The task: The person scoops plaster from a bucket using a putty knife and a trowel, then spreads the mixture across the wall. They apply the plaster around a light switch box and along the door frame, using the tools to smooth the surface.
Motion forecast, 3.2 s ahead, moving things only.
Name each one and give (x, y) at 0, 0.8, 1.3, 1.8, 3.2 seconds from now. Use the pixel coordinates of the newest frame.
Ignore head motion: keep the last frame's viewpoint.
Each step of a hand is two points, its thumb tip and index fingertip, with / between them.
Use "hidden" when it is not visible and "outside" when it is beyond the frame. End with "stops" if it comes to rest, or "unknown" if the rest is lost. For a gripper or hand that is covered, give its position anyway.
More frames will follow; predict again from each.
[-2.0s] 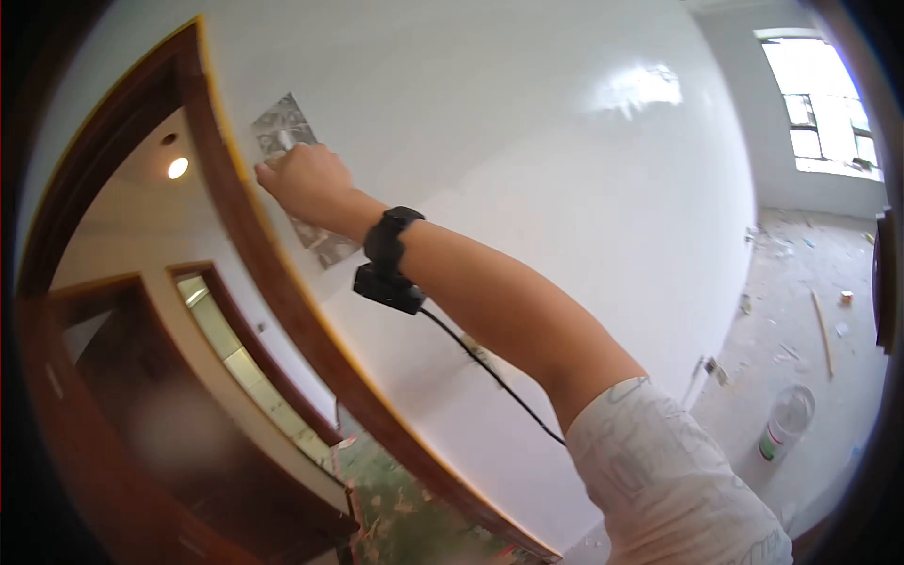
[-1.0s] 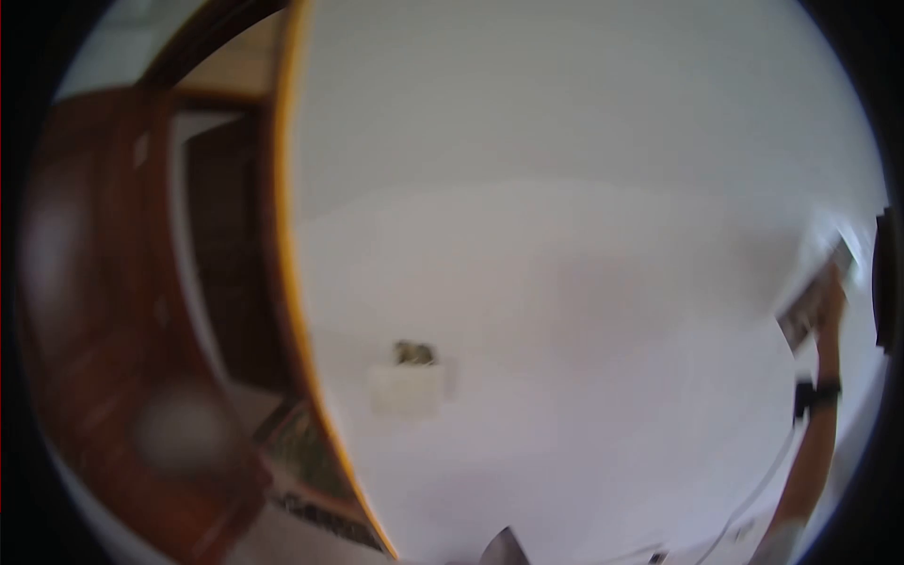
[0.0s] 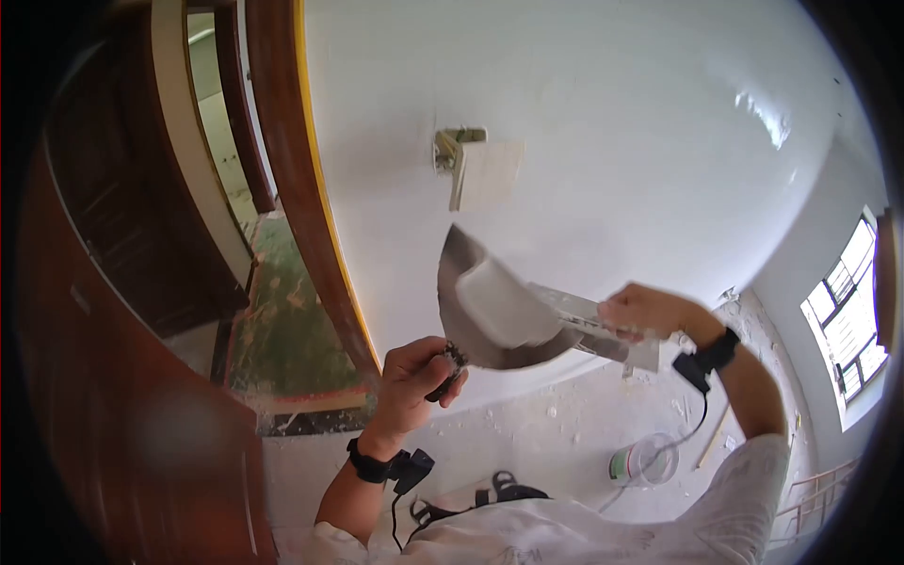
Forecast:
rectangular steel plastering trowel: (590, 325) (685, 199) (676, 150) (722, 244) (689, 261)
wide putty knife with black handle: (487, 314) (525, 336) (395, 130) (455, 87) (474, 231)
left hand: (443, 360)/(463, 361) (489, 376)/(492, 355) (329, 150)/(313, 142) (403, 91)/(391, 89) (477, 258)/(481, 272)
right hand: (602, 294)/(619, 329) (657, 274)/(671, 234) (661, 214)/(675, 184) (704, 288)/(714, 270) (683, 289)/(683, 281)

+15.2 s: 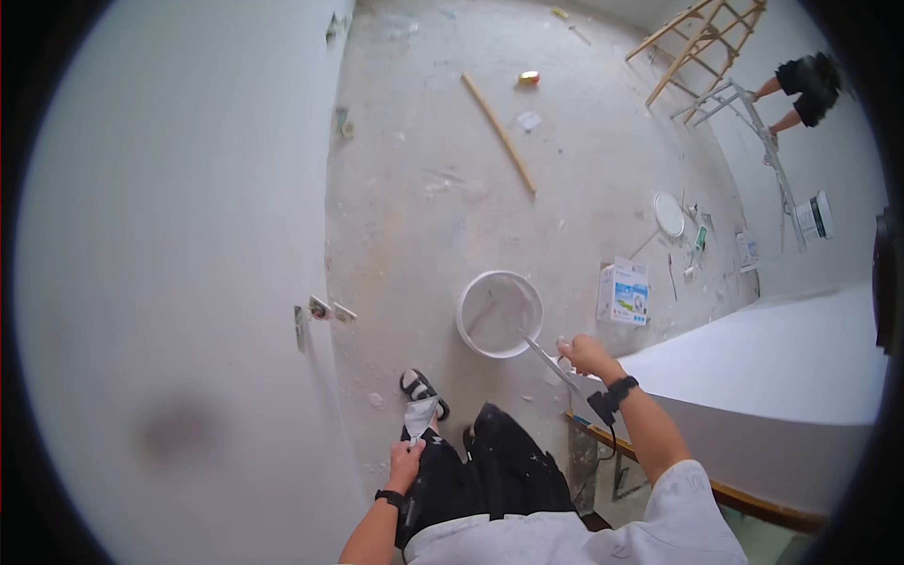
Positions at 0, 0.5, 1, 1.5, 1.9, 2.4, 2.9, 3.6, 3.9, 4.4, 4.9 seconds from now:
rectangular steel plastering trowel: (555, 363) (496, 331) (525, 334) (576, 293) (526, 298) (528, 121) (575, 165) (484, 170) (412, 137) (452, 178) outside
wide putty knife with black handle: (420, 418) (404, 424) (445, 354) (520, 330) (479, 351) (350, 278) (536, 153) (421, 103) (355, 58) (334, 289) (231, 479)
left hand: (421, 443)/(414, 454) (421, 432)/(411, 437) (433, 375)/(433, 385) (504, 325)/(494, 353) (427, 381)/(428, 417) (320, 322)/(336, 356) (479, 157)/(466, 209) (445, 164)/(475, 200) (473, 153)/(405, 151) (407, 441)/(354, 419) (290, 528)/(262, 531)
right hand: (559, 343)/(573, 359) (497, 325)/(502, 329) (540, 335)/(540, 333) (623, 299)/(618, 278) (576, 254)/(568, 241) (542, 89)/(505, 89) (602, 189)/(599, 170) (488, 149)/(455, 143) (415, 125)/(393, 137) (407, 199)/(445, 237) outside

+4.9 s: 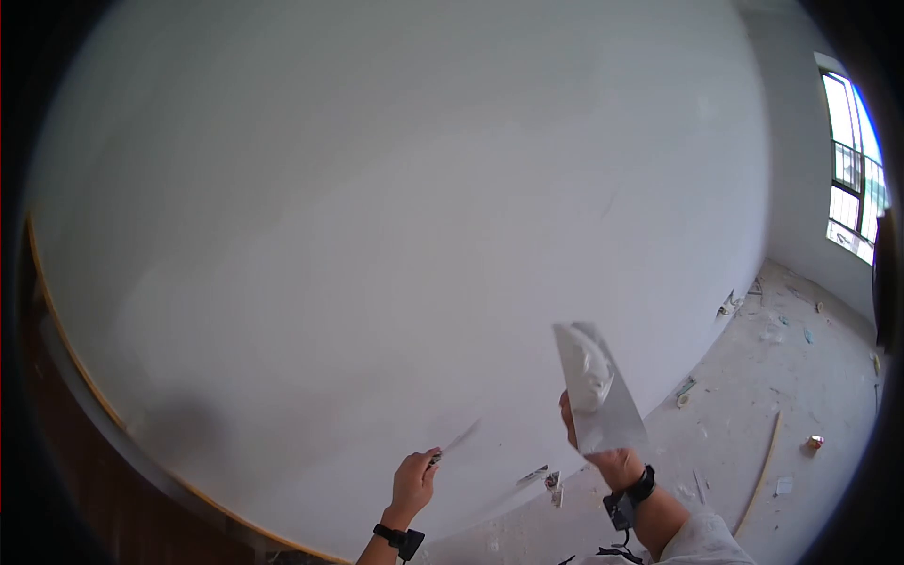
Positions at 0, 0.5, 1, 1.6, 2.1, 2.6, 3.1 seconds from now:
rectangular steel plastering trowel: (597, 388) (600, 152) (609, 156) (592, 164) (719, 146) (762, 152) (756, 161)
wide putty knife with black handle: (456, 441) (424, 391) (531, 364) (642, 325) (731, 279) (709, 283) (704, 313)
left hand: (439, 465)/(436, 453) (411, 403)/(394, 401) (513, 370)/(497, 372) (626, 333)/(616, 334) (719, 276)/(706, 271) (702, 284)/(700, 278) (709, 320)/(702, 316)
right hand: (599, 380)/(572, 378) (620, 143)/(615, 153) (628, 139)/(619, 148) (593, 148)/(592, 155) (720, 145)/(712, 145) (757, 155)/(756, 157) (762, 155)/(760, 156)

